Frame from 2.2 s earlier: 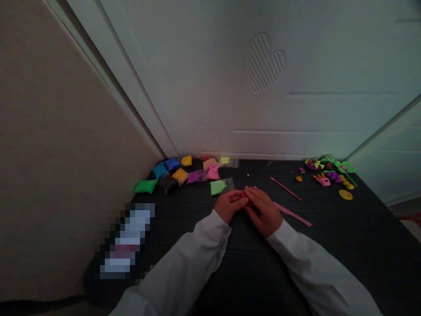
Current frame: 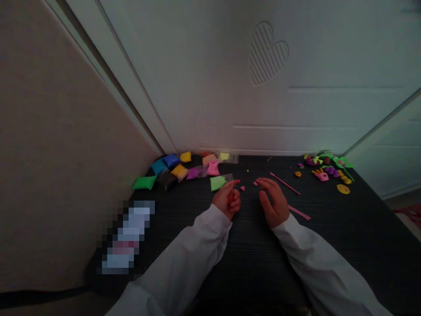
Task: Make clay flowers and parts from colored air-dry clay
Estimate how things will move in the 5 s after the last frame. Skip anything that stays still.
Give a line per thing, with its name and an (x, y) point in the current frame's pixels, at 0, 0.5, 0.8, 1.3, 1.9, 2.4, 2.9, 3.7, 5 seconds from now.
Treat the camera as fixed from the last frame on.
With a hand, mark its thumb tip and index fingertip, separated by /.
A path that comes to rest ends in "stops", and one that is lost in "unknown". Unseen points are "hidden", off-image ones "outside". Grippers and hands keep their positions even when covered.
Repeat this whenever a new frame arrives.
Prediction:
red clay lump: (231, 198) (230, 199) (227, 185) (231, 186) (236, 190) (242, 192) (246, 190) stops
small orange-yellow clay piece: (298, 174) (298, 174) (298, 174) (298, 174) (298, 174) (298, 174) (288, 178) (266, 187) (252, 192)
left hand: (234, 183)/(238, 183) (232, 182)/(237, 187) (229, 189)/(228, 183) (232, 184)/(231, 180) (239, 186)/(238, 185) (243, 191)/(245, 185) (245, 190)/(248, 187) (245, 190)/(249, 187) (247, 194)/(246, 185)
right hand: (262, 194)/(257, 181) (263, 191)/(261, 178) (253, 194)/(250, 185) (244, 188)/(244, 188) (249, 189)/(246, 181) (247, 194)/(243, 185) (289, 174)/(291, 164) (272, 191)/(265, 180) (252, 195)/(255, 189)

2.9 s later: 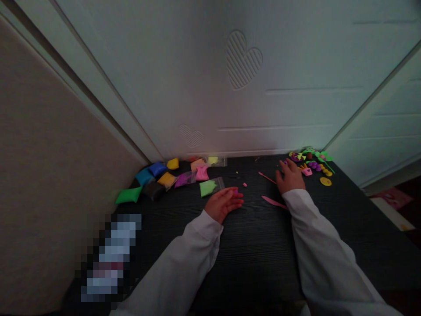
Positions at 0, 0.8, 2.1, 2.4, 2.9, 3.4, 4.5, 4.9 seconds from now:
small orange-yellow clay piece: (273, 177) (252, 189) (241, 194) (240, 193) (237, 194) (236, 197) hidden hidden
right hand: (276, 173)/(277, 163) (258, 192)/(251, 181) (241, 197)/(243, 191) (241, 197)/(243, 189) (237, 196)/(237, 193) (238, 195)/(237, 190) (246, 197)/(242, 188) (239, 201)/(236, 186)

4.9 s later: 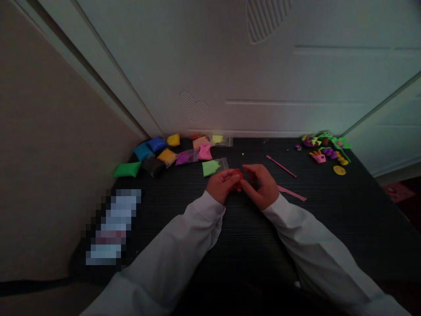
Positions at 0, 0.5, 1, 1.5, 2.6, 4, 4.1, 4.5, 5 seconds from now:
red clay lump: (238, 179) (239, 182) (243, 180) (245, 180) (241, 176) hidden hidden (223, 178) (222, 182)
left hand: (240, 176)/(241, 173) (241, 180)/(242, 181) (241, 184)/(248, 178) (242, 177)/(245, 174) (238, 174)/(241, 167) (209, 161)/(207, 179) (209, 161)/(208, 179) (238, 177)/(229, 161) (212, 161)/(225, 172)
right hand: (244, 184)/(242, 167) (238, 194)/(236, 173) (243, 183)/(244, 179) (248, 172)/(244, 182) (245, 177)/(247, 174) (267, 164)/(261, 162) (268, 163)/(261, 161) (267, 166)/(260, 160) (252, 176)/(247, 167)

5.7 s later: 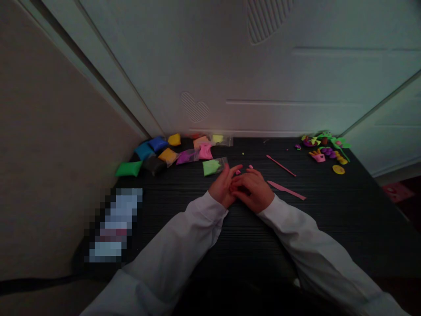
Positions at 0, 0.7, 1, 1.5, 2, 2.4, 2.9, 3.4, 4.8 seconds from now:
red clay lump: (234, 183) (241, 177) (241, 176) (238, 177) (240, 174) (242, 175) (240, 176) (241, 178) (243, 174)
left hand: (227, 165)/(244, 166) (235, 170)/(243, 170) (239, 172)/(246, 177) (240, 174)/(240, 175) (239, 173)/(239, 171) (240, 175)/(241, 170) (239, 174)/(240, 172) (243, 179)/(241, 174) (246, 182)/(243, 174)
right hand: (234, 194)/(234, 189) (240, 183)/(241, 177) (242, 181)/(241, 173) (239, 185)/(236, 172) (244, 178)/(239, 169) (248, 177)/(241, 164) (240, 183)/(239, 171) (242, 178)/(241, 175) (248, 171)/(242, 170)

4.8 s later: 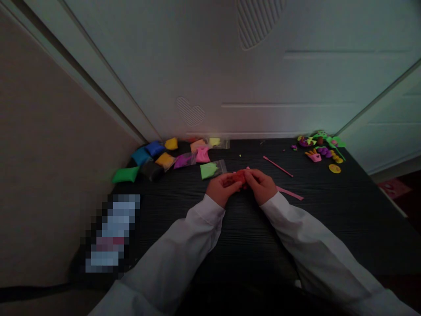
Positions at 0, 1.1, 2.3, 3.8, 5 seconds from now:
left hand: (244, 184)/(240, 176) (234, 175)/(238, 176) (237, 178)/(238, 179) (236, 176)/(239, 178) (239, 179)/(241, 180)
right hand: (245, 174)/(240, 172) (244, 177)/(242, 175) (239, 181)/(241, 179) (241, 177)/(244, 172) (242, 175)/(241, 175)

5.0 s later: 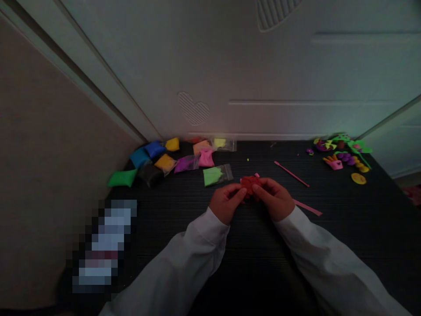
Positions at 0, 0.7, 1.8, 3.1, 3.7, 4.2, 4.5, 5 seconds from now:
red clay lump: (249, 184) (245, 183) (244, 187) (248, 193) (249, 196) (251, 193) (248, 191) (252, 198)
left hand: (249, 191)/(252, 191) (247, 188)/(247, 186) (245, 187)/(246, 182) (246, 191)/(243, 188) (247, 194)/(249, 191) (250, 197)/(250, 185) (248, 195)/(243, 180) (250, 198)/(242, 175)
right hand: (253, 187)/(251, 185) (250, 192)/(249, 186) (251, 194)/(251, 186) (255, 193)/(256, 188) (255, 197)/(252, 193) (254, 196)/(247, 184) (251, 197)/(248, 190) (254, 195)/(249, 190)

